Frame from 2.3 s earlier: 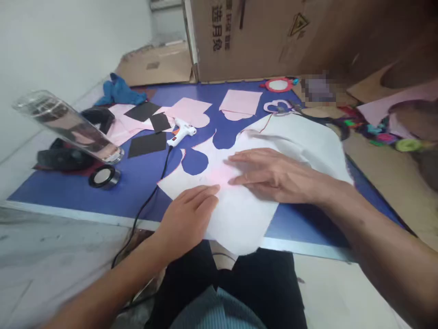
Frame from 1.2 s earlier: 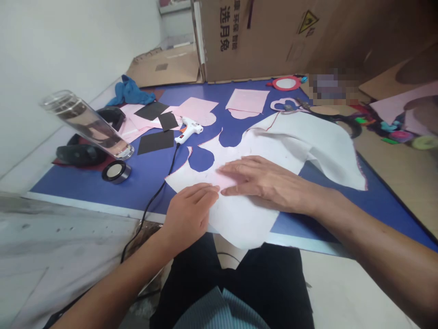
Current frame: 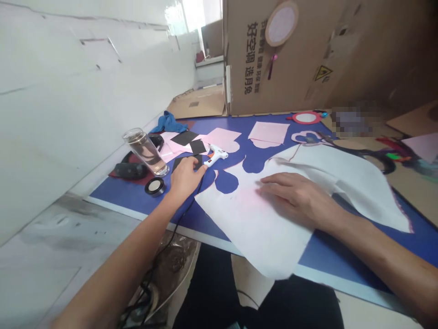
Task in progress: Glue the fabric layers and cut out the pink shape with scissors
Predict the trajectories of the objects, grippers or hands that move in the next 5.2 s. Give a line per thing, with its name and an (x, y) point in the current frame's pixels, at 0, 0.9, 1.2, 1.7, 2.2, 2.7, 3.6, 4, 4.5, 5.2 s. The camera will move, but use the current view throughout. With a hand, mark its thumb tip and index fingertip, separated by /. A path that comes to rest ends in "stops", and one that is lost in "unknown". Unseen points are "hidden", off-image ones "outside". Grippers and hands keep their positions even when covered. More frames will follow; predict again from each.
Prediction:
white hot glue gun: (216, 154) (274, 156) (356, 222) (357, 254) (347, 251) (317, 238) (295, 228) (294, 227) (296, 228) (303, 230)
left hand: (204, 166)/(199, 165) (257, 188)/(253, 186) (323, 275)/(321, 263) (258, 207)/(261, 210) (258, 202)/(258, 212) (258, 201)/(259, 212) (258, 202)/(260, 212) (258, 201)/(259, 212) (258, 202)/(260, 212) (253, 203)/(265, 212)
right hand: (274, 193)/(259, 192) (284, 189)/(273, 172) (324, 240)/(301, 234) (340, 264)/(325, 262) (331, 263)/(320, 247) (309, 252)/(304, 248) (286, 238)/(285, 233) (286, 237)/(285, 226) (287, 238)/(286, 221) (293, 239)/(291, 224)

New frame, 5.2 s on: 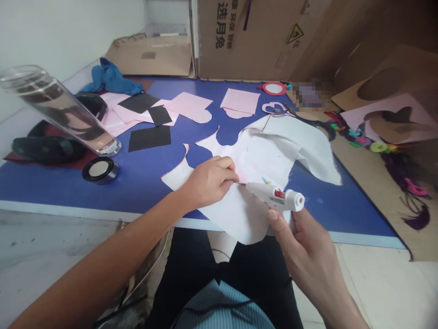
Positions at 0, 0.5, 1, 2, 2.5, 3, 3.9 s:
white hot glue gun: (275, 198) (294, 199) (297, 198) (301, 199) (299, 197) (302, 198) (304, 202)
left hand: (228, 178)/(239, 186) (219, 181)/(236, 189) (213, 183)/(237, 187) (215, 186)/(240, 186) (229, 193)/(247, 188) (225, 199)/(237, 193) (205, 190)/(212, 180)
right hand: (270, 209)/(265, 194) (289, 210)/(280, 216) (294, 209)/(284, 220) (297, 208)/(285, 219) (296, 208)/(285, 218) (296, 210)/(283, 215) (295, 210)/(285, 222)

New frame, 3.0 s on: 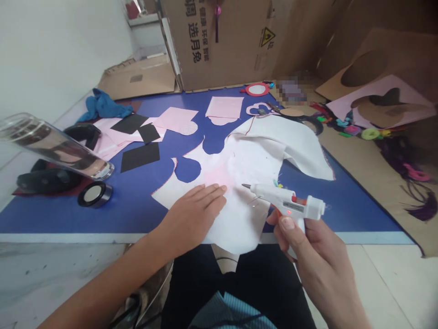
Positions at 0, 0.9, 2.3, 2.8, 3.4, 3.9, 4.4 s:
left hand: (214, 211)/(227, 203) (193, 204)/(201, 192) (180, 195)/(184, 177) (204, 218)/(208, 192) (213, 220)/(217, 198) (219, 223)/(222, 192) (224, 215)/(228, 191)
right hand: (281, 217)/(273, 222) (279, 217)/(275, 229) (278, 218)/(273, 223) (279, 217)/(273, 222) (280, 216)/(273, 224) (282, 217)/(274, 226) (281, 219)/(278, 233)

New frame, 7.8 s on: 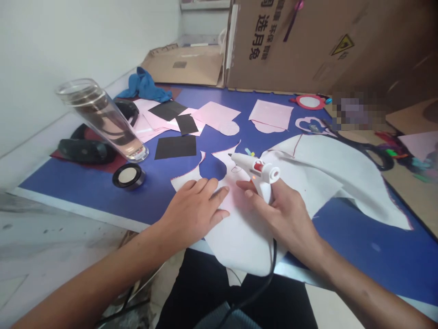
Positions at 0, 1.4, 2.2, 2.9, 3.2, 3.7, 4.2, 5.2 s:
white hot glue gun: (258, 173) (254, 176) (280, 193) (241, 232) (237, 227) (235, 225) stops
left hand: (226, 210)/(226, 191) (216, 212)/(220, 191) (218, 208)/(220, 193) (210, 203)/(219, 195) stops
right hand: (249, 191)/(244, 176) (246, 191)/(246, 168) (269, 208)/(264, 197) (275, 240)/(246, 217) (266, 233)/(239, 210) (265, 231)/(236, 209) stops

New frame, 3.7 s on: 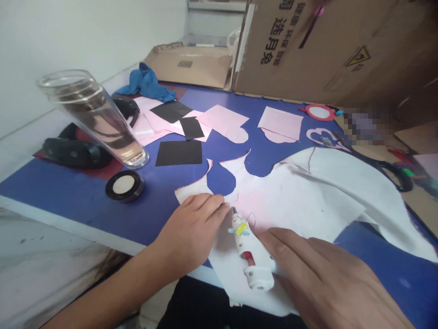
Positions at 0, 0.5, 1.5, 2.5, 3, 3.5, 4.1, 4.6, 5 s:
white hot glue gun: (250, 253) (249, 250) (249, 250) (250, 250) (250, 250) (250, 250) (250, 250) (257, 255) (321, 245)
right hand: (288, 264)/(252, 233) (289, 262)/(253, 232) (288, 261)/(252, 232) (285, 260)/(252, 231) (287, 263)/(252, 234) (287, 262)/(252, 232) (287, 263)/(253, 232) (291, 269)/(258, 233) (319, 258)/(302, 234)

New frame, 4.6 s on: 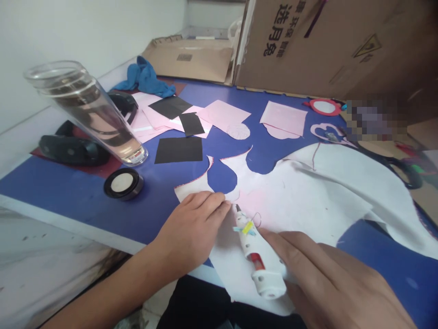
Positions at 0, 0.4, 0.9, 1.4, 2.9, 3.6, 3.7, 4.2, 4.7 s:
white hot glue gun: (259, 255) (326, 244) (294, 228) (257, 208) (244, 186) (262, 172) (271, 176) (255, 186) (253, 188)
left hand: (215, 220)/(230, 207) (217, 217)/(229, 208) (217, 224)/(227, 212) (244, 279)/(254, 263) (267, 265)/(264, 245) (263, 267)/(266, 251) (265, 269)/(267, 249) (273, 261)/(266, 223) (255, 256)/(252, 223)
right hand: (294, 269)/(260, 232) (323, 258)/(306, 233) (323, 267)/(306, 222) (287, 230)/(267, 206) (276, 206)/(253, 186) (278, 196)/(267, 168) (280, 199)/(274, 167) (267, 210)/(260, 177) (265, 212)/(259, 180)

